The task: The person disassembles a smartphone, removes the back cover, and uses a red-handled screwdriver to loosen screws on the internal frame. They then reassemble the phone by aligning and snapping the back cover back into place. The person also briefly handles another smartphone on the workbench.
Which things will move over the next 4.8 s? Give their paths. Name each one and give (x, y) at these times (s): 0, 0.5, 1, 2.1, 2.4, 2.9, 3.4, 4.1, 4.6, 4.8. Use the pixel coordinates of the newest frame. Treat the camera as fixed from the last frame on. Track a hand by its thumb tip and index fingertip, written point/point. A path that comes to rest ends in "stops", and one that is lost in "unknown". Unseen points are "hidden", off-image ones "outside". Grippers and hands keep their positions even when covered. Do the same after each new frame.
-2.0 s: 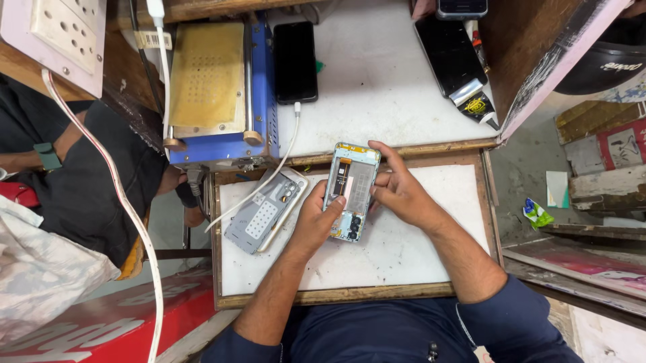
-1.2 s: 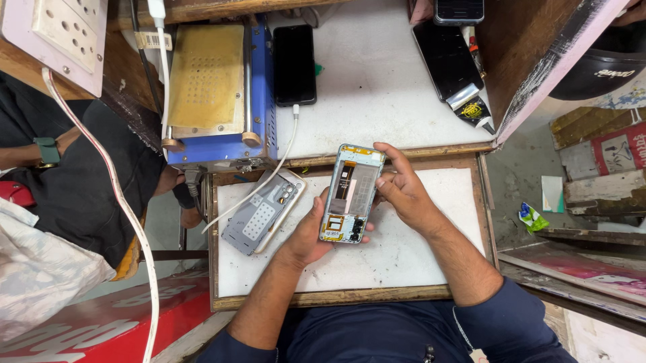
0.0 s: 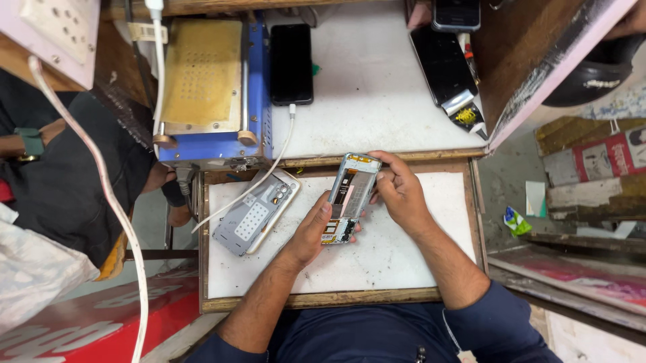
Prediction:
opened smartphone frame with exposed internals: (350, 199) (346, 190) (341, 179) (336, 175) (331, 174) (329, 173) stops
left hand: (327, 201)/(353, 195) (321, 191)/(349, 184) (319, 181)/(343, 171) (314, 178)/(337, 170) (308, 175)/(333, 169) (305, 173)/(335, 169) (306, 174)/(333, 169) (300, 173)/(334, 173) (322, 188)/(333, 174) (318, 187)/(332, 177)
right hand: (379, 177)/(372, 155) (366, 193)/(371, 145) (365, 163)/(351, 159) (353, 163)/(342, 155) (348, 171)/(338, 154) (347, 175)/(339, 150) (348, 166)/(337, 153) (345, 181)/(338, 151) (346, 166)/(336, 154) (342, 174)/(335, 155)

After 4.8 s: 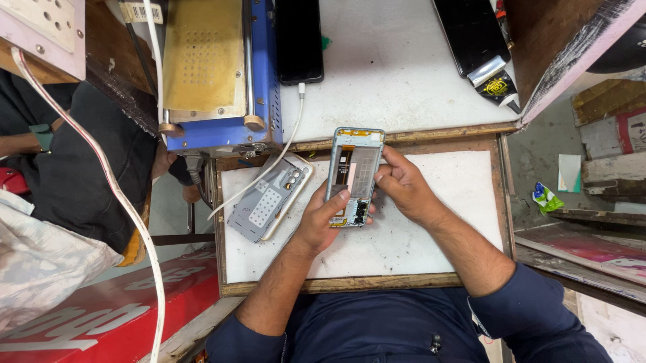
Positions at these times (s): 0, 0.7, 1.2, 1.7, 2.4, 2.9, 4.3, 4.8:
opened smartphone frame with exposed internals: (354, 176) (353, 177) (352, 177) (351, 176) (353, 175) (353, 175) (348, 173) (371, 184)
left hand: (346, 191)/(361, 175) (348, 191)/(362, 176) (347, 190)/(365, 179) (346, 188)/(364, 179) (347, 188)/(365, 180) (347, 188)/(366, 181) (344, 191)/(354, 186) (362, 201)/(368, 197)
right hand: (375, 173)/(364, 149) (375, 181)/(362, 158) (378, 191)/(364, 161) (375, 191)/(361, 164) (373, 181)/(362, 158) (373, 180)/(362, 161) (377, 189)/(371, 145) (403, 174)/(399, 138)

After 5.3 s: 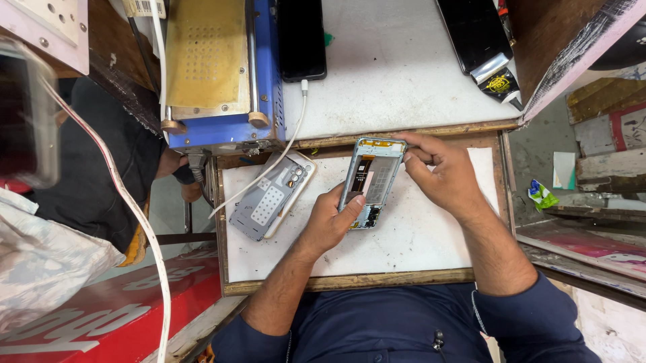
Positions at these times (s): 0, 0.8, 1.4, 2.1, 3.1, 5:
opened smartphone frame with exposed internals: (371, 182) (376, 186) (380, 188) (382, 186) (377, 183) (390, 205)
left hand: (362, 199)/(367, 192) (367, 203)/(368, 204) (371, 203)/(372, 200) (372, 202)/(375, 202) (370, 199)/(373, 191) (390, 224)/(391, 189)
right hand: (405, 158)/(398, 135) (410, 155)/(403, 142) (414, 148)/(404, 139) (414, 155)/(416, 147) (454, 142)/(457, 139) outside

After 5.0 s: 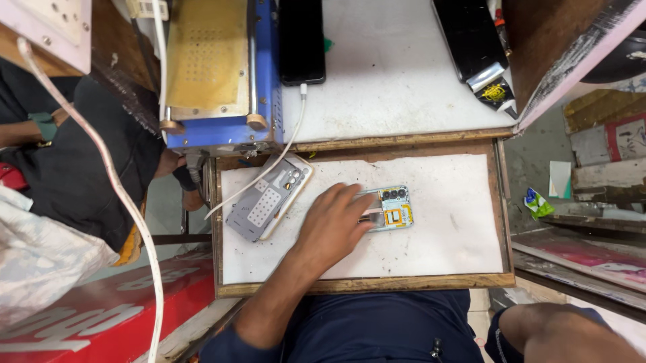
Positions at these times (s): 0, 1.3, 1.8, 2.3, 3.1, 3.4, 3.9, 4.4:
opened smartphone frame with exposed internals: (371, 210) (368, 207) (368, 207) (368, 207) (366, 210) (369, 209) (374, 207) (385, 199)
red-handled screwdriver: hidden hidden hidden (313, 213) (314, 200) (320, 196) (331, 191) hidden
left hand: (370, 228)/(371, 195) (323, 217)/(324, 209) (325, 218)/(326, 209) (322, 213)/(323, 203) (322, 198)/(308, 184) (330, 204)/(329, 187) (343, 190)/(332, 168) (357, 180)/(347, 159)

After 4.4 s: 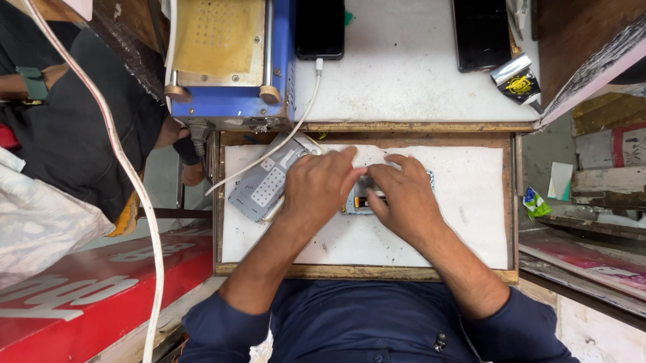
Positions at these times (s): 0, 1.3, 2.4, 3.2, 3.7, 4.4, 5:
red-handled screwdriver: hidden (303, 197) (415, 201) (416, 192) hidden hidden hidden
left hand: (360, 171)/(352, 148) (321, 196)/(299, 171) (421, 208)/(424, 181) (421, 211)/(432, 193) (419, 223)/(444, 219) (423, 210)/(445, 197) (422, 212)/(442, 196)
right hand: (371, 196)/(368, 170) (412, 197)/(418, 156) (415, 219)/(412, 168) (411, 222)/(410, 178) (410, 221)/(412, 171) (419, 225)/(418, 188) (418, 222)/(425, 199)

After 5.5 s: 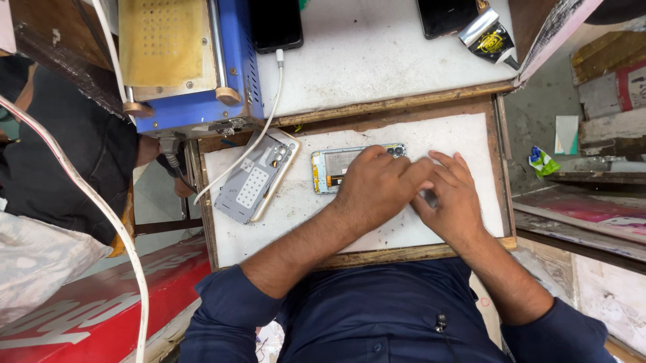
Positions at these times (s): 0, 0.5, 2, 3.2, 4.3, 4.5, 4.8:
red-handled screwdriver: hidden hidden (308, 180) (228, 199) (223, 206) (232, 203) (348, 151)
left hand: (415, 187)/(426, 166) (419, 183)/(431, 168) (319, 179)/(301, 165) (256, 208)/(223, 186) (241, 206)/(220, 185) (251, 199)/(245, 187) (357, 154)/(345, 121)
right hand: (413, 197)/(417, 177) (413, 194)/(418, 182) (411, 184)/(415, 175) (424, 170)/(432, 165) (316, 155)/(313, 151) (404, 118)/(397, 129) (413, 137)/(406, 130)

